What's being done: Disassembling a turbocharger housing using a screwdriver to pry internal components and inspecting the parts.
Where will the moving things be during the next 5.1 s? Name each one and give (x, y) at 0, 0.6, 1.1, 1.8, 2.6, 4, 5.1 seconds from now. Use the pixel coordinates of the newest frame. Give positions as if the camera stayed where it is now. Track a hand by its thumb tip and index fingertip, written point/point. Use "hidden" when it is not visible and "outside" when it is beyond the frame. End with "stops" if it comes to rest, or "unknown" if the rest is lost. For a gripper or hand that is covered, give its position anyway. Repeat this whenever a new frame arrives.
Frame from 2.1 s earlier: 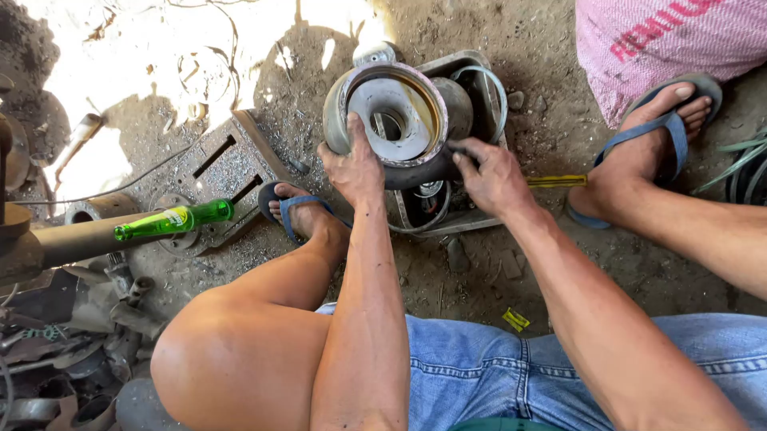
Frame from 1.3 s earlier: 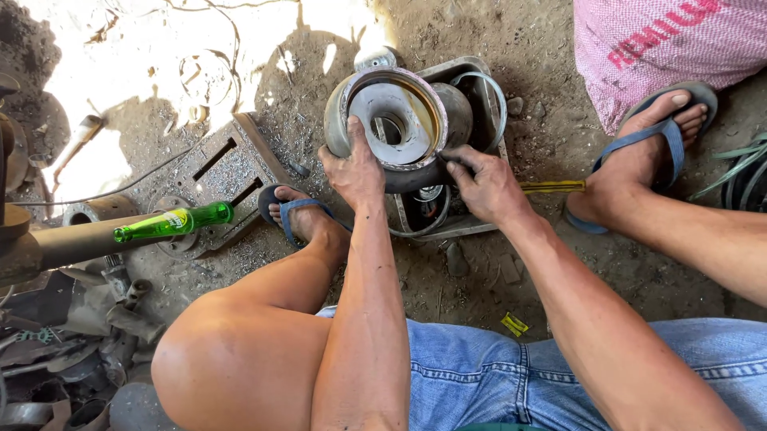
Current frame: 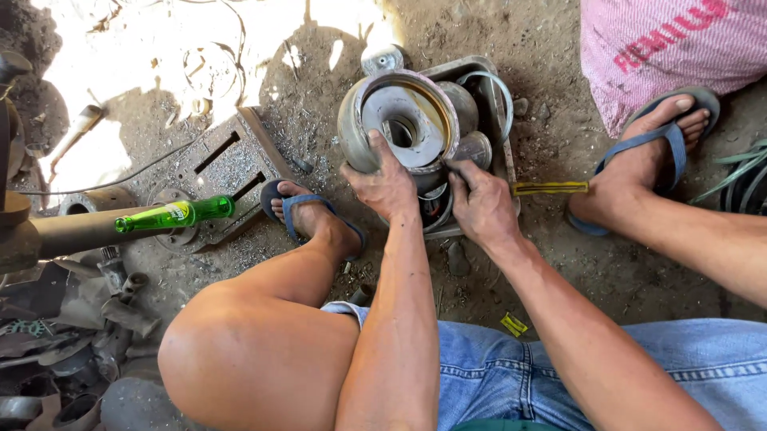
left hand: (372, 132)/(344, 162) (367, 148)/(358, 170) (362, 150)/(354, 169) (360, 145)/(353, 165) (363, 154)/(353, 172) stops

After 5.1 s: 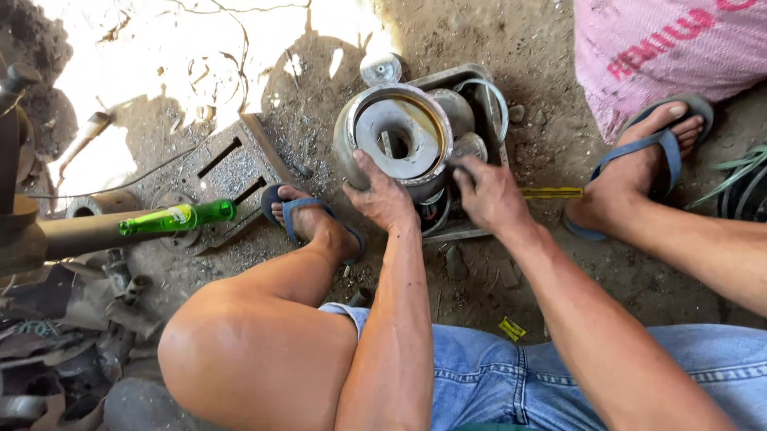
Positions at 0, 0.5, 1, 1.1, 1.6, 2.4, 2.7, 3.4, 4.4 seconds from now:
long flat dark metal blade tool: hidden hidden (590, 230) (590, 227) (577, 222) (554, 211) (553, 212) (550, 219) (549, 218)
left hand: (357, 155)/(349, 177) (372, 154)/(351, 168) (371, 136)/(356, 165) (372, 136)/(345, 161) (352, 112)/(332, 120) (351, 119)/(334, 122) (350, 120)/(334, 122) stops
right hand: (449, 177)/(446, 168) (489, 142)/(491, 133) (474, 146)/(471, 145) (478, 146)/(473, 147) (469, 143)/(471, 152) (466, 156)/(468, 167) (462, 157)/(468, 163) (460, 164)/(468, 173) (463, 161)/(466, 169)

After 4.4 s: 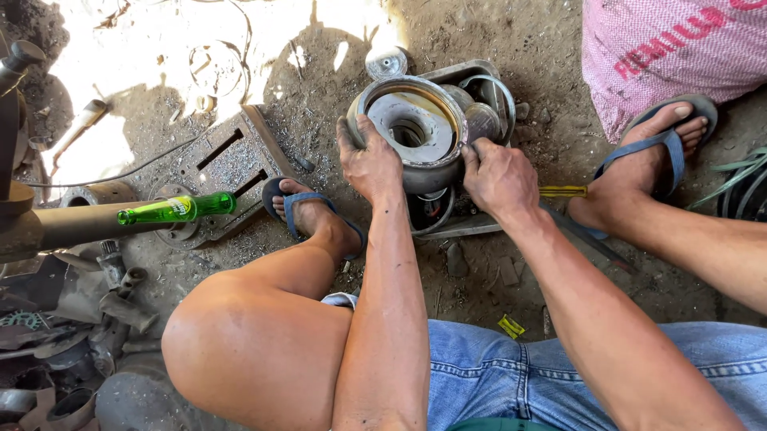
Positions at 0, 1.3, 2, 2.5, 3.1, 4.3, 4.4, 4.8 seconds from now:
right hand: (470, 157)/(472, 165) (466, 161)/(471, 174) stops

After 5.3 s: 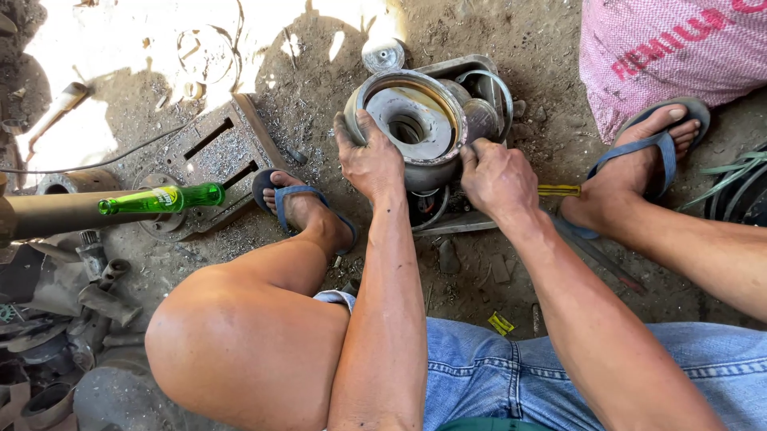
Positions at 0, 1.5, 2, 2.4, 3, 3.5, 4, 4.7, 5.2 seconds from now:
long flat dark metal blade tool: (557, 223) (542, 242) (547, 237) (554, 231) (557, 222) (545, 243) (541, 241) (554, 247) (555, 252)
right hand: (466, 152)/(469, 165) (451, 167)/(449, 186) (462, 162)/(460, 177) (459, 163)/(463, 179) (464, 160)/(469, 175) (453, 164)/(455, 179) (451, 168)/(455, 181) (461, 161)/(462, 173) (456, 165)/(459, 176)

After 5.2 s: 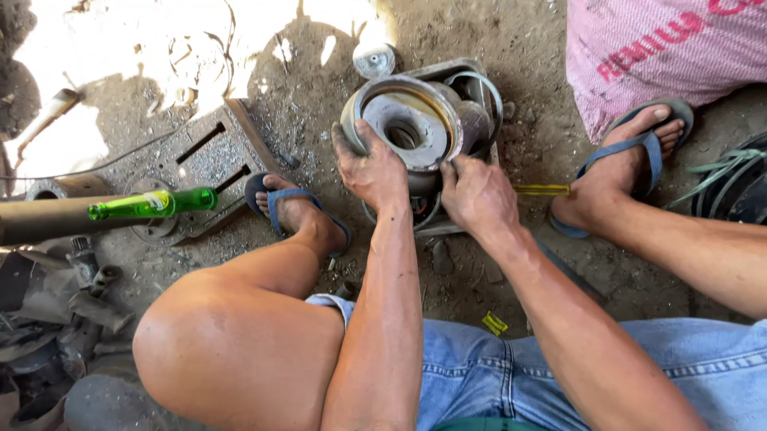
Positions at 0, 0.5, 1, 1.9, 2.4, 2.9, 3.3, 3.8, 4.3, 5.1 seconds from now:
round metal turbocharger housing: (405, 132) (406, 131) (405, 133) (429, 121) (428, 119) (423, 121) stops
long flat dark metal blade tool: (545, 251) (543, 247) (542, 242) (551, 232) (556, 226) (558, 232) (559, 241) (560, 244) (554, 239) (545, 243)
left hand: (356, 122)/(335, 126) (357, 120)/(334, 125) (357, 123)/(335, 127) (404, 119)/(378, 133) (383, 95)/(360, 132) (376, 99)/(368, 130) (377, 103)/(369, 134) (374, 106)/(366, 135) (373, 102)/(357, 138) (371, 107)/(356, 141)
right hand: (447, 167)/(450, 178) (454, 164)/(455, 179) (449, 171)/(451, 187) (500, 127)/(500, 137) (475, 161)/(473, 172) (470, 165)/(473, 176) (481, 160)/(479, 174) (473, 168)/(478, 180) (468, 171)/(470, 178) (456, 172)/(462, 184)

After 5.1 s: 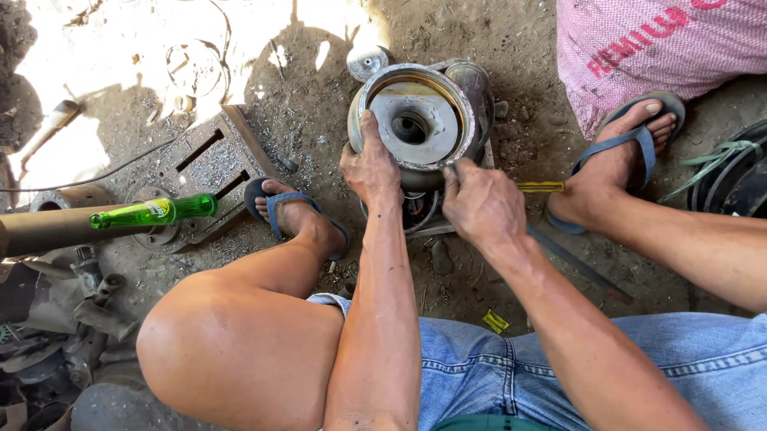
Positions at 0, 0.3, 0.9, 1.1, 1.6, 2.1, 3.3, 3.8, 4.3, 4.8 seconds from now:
long flat dark metal blade tool: (539, 237) (541, 239) (538, 236) (542, 238) (548, 247) (555, 225) (554, 220) (556, 218) (536, 235) (540, 240)
right hand: (450, 170)/(457, 182) (459, 165)/(460, 180) (451, 171)/(456, 186) (458, 169)/(463, 182) (455, 174)/(458, 185) (472, 161)/(472, 178) (474, 159)/(473, 173) (470, 153)/(478, 168) (447, 177)/(450, 189) (450, 179)/(459, 189)

